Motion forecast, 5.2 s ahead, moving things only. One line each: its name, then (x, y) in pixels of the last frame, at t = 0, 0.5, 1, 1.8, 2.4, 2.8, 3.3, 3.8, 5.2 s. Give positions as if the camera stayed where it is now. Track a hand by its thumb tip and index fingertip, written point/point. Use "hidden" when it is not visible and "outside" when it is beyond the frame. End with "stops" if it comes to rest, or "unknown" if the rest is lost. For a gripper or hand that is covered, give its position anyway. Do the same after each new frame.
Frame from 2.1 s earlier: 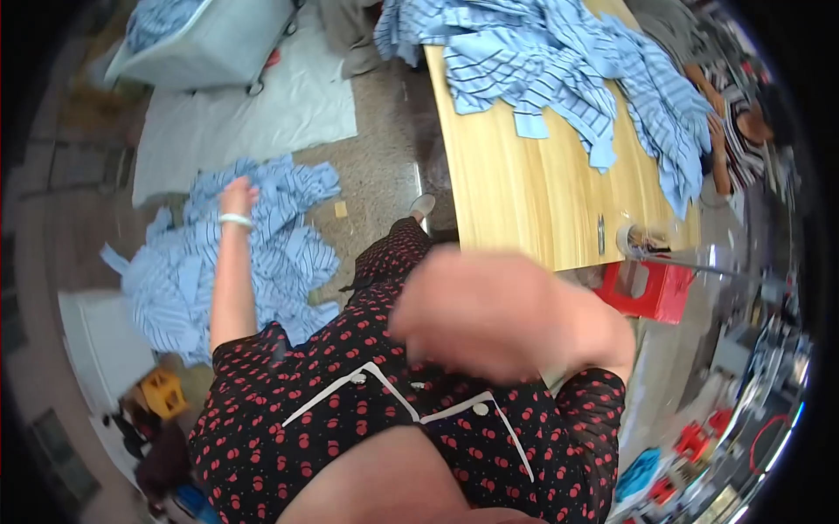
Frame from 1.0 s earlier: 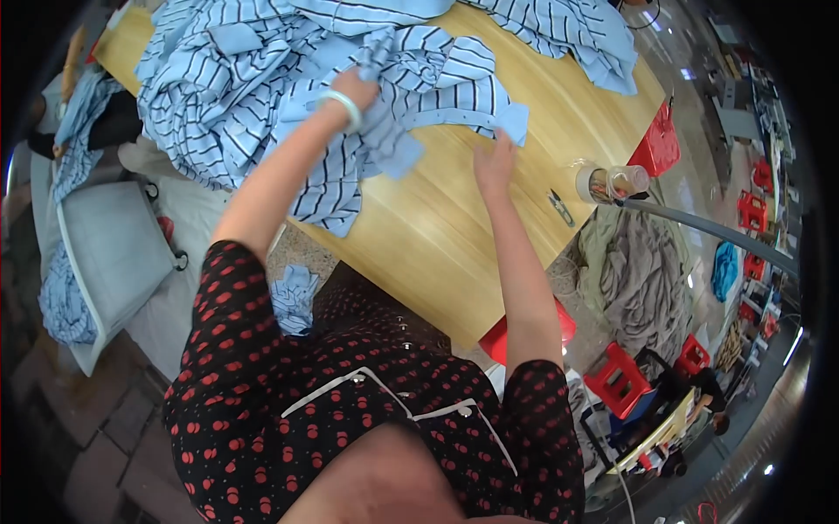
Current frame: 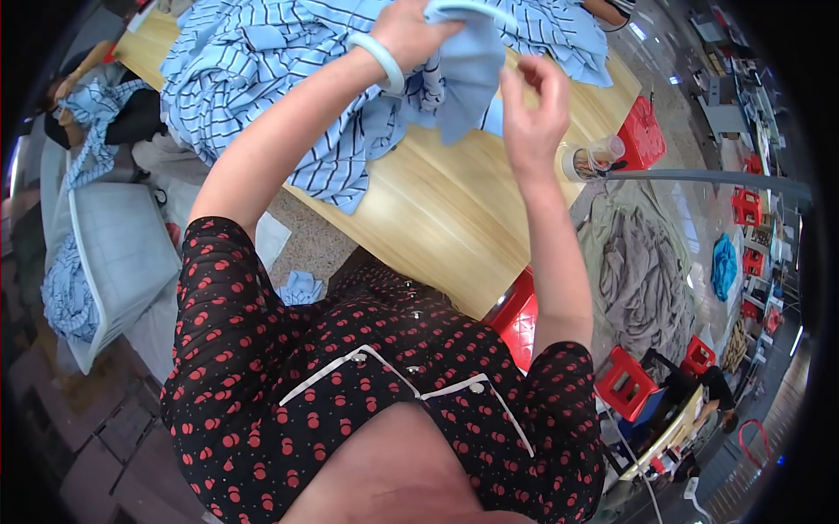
light blue striped polo shirt: (439, 72) (473, 85) (421, 136) (457, 187) (515, 224) (504, 231) (490, 223) (513, 227) (524, 238)
metal thread snips: (550, 190) (550, 190) (550, 190) (550, 190) (535, 188) (548, 224) (536, 239) (560, 242) (565, 216)
right hand: (506, 74)/(512, 64) (406, 117)/(451, 67) (477, 166)/(482, 152) (502, 226)/(494, 228) (537, 197)/(542, 189) (558, 243)/(547, 223) (534, 251)/(538, 227) (555, 251)/(552, 228) (561, 225)/(560, 202)

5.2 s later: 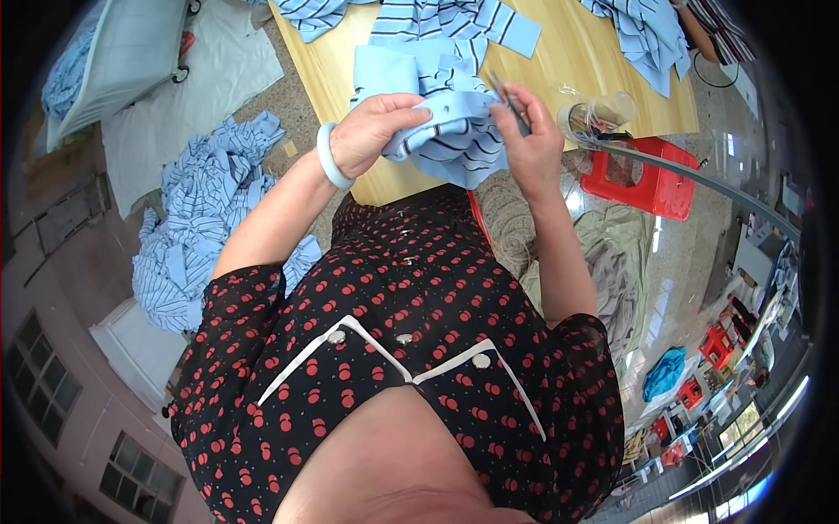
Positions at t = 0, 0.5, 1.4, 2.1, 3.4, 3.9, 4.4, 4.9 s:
light blue striped polo shirt: (435, 92) (437, 79) (441, 79) (448, 86) (438, 74) (448, 81) (443, 70) (443, 74)
metal thread snips: (509, 103) (493, 123) (491, 124) (527, 84) (493, 116) (515, 71) (478, 100) (491, 105)
left hand: (429, 117)/(442, 122) (453, 112)/(465, 109) (449, 113)/(458, 116) (450, 116)/(464, 124) (449, 109)/(456, 121) (433, 101)/(444, 109) (445, 96)/(451, 100) (444, 104)/(449, 108)
right hand: (498, 109)/(510, 86) (480, 134)/(492, 111) (482, 140)/(489, 116) (503, 92)/(513, 60) (476, 122)/(486, 83) (497, 82)/(510, 58) (467, 118)/(479, 92) (473, 117)/(483, 91)

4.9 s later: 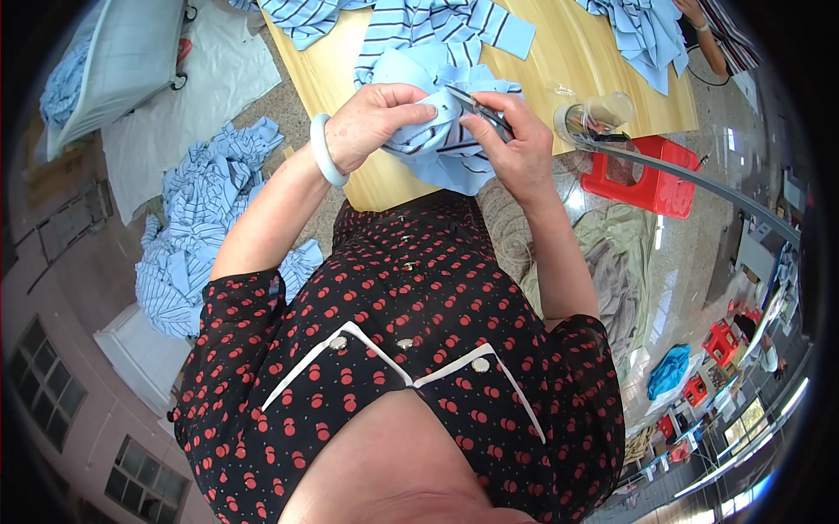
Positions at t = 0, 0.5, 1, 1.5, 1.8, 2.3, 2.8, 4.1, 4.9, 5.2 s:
light blue striped polo shirt: (433, 81) (430, 92) (423, 79) (426, 74) (425, 90) (405, 89) (398, 87) (355, 90) (324, 151) (326, 150)
metal thread snips: (481, 111) (488, 86) (450, 105) (448, 104) (503, 89) (518, 93) stops
left hand: (434, 112)/(440, 115) (404, 125)/(419, 122) (406, 102)/(417, 103) (410, 105)/(417, 109) (344, 116)/(351, 108) (378, 123)/(380, 115) (425, 163)/(428, 155) (356, 142)/(359, 138) (318, 65)/(316, 50) (307, 90)/(305, 77)
right hand: (465, 124)/(474, 97) (471, 104)/(480, 70) (441, 121)/(451, 91) (442, 121)/(450, 96) (488, 95)/(499, 83) (513, 100)/(526, 94) (485, 135)/(496, 115) (281, 201)/(286, 200) (220, 308)/(210, 295) (227, 287)/(226, 280)

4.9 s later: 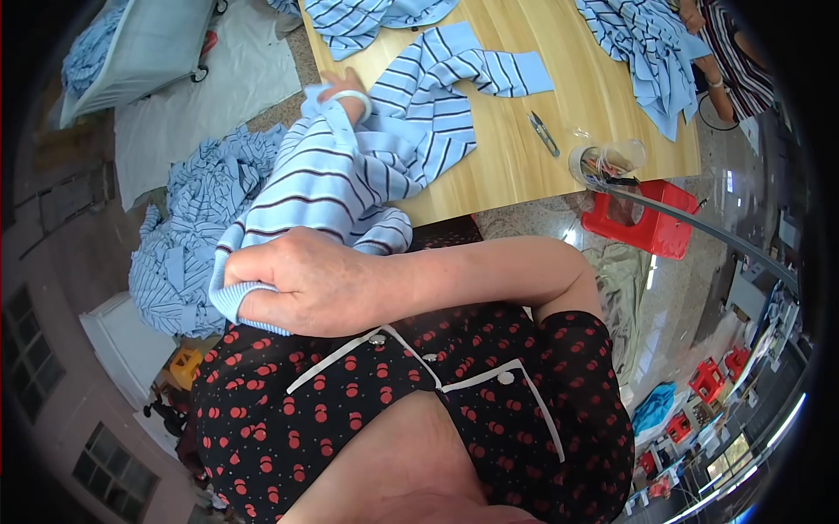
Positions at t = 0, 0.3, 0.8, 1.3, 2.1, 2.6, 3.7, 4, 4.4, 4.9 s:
light blue striped polo shirt: (361, 164) (360, 164) (355, 166) (242, 186) (202, 210) (174, 227) (142, 179) (174, 196) (124, 245) (104, 262)
left hand: (356, 78)/(356, 62) (340, 101)/(340, 87) (365, 138)/(370, 130) (221, 194)/(223, 171) (139, 235)/(147, 235) (145, 221)/(151, 215) (157, 267)/(157, 264) (134, 241)/(135, 239) (100, 245)/(104, 231) unknown
right hand: (251, 305)/(238, 290) (262, 284)/(258, 277) (273, 280)/(261, 271) (237, 129)/(242, 126) (236, 148)/(232, 128) (151, 209)/(151, 203) (215, 152)/(205, 149) (196, 94)/(189, 90) (91, 196)/(81, 197) (261, 217)/(259, 152)

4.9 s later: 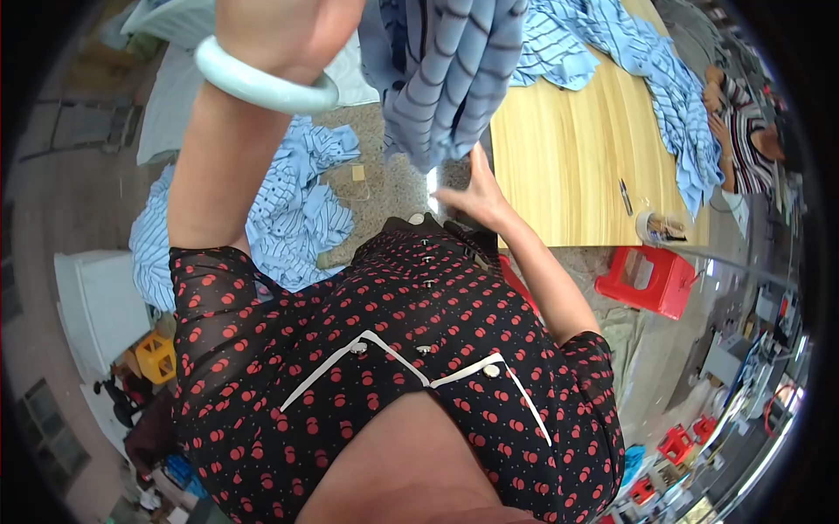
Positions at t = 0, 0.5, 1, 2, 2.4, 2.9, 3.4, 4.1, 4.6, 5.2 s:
light blue striped polo shirt: (439, 72) (462, 37) (580, 76) (555, 170) (550, 168) (556, 160) (563, 157) (574, 166) (583, 174) (581, 172)
right hand: (435, 186)/(464, 121) (515, 104)/(509, 85) (590, 204)/(579, 189) (579, 175)/(585, 167) (581, 167)/(579, 164) (514, 117)/(513, 110) (500, 114)/(497, 109) (540, 115)/(537, 112) (546, 114)/(547, 113) (545, 115)/(545, 110)

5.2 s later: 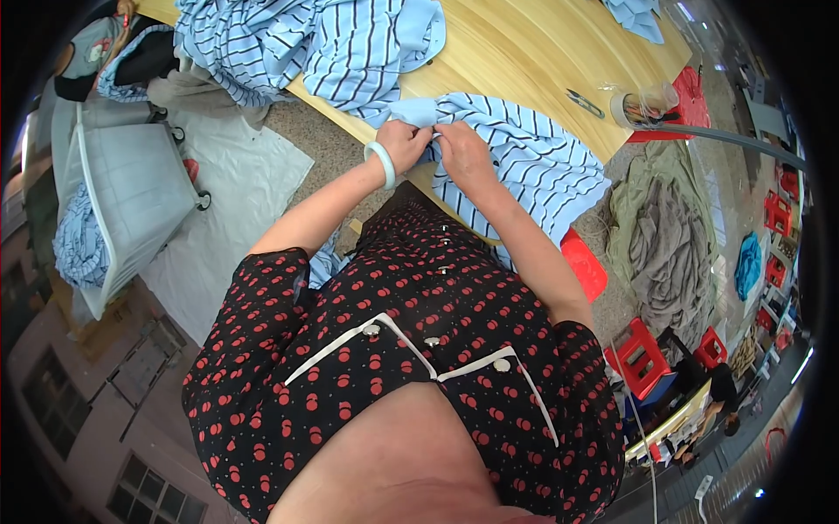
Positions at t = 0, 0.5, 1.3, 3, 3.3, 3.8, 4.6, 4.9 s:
left hand: (430, 130)/(420, 139) (432, 139)/(421, 140) (422, 141)/(415, 144) (446, 126)/(434, 130) (436, 136)/(424, 145) (435, 144)/(421, 146) (438, 140)/(423, 143) (441, 139)/(429, 137)
right hand: (444, 137)/(440, 129) (442, 139)/(440, 137) (439, 143)/(434, 138) (439, 157)/(437, 148) (437, 153)/(436, 148) (440, 154)/(437, 152) (442, 151)/(443, 143) (448, 146)/(448, 138)

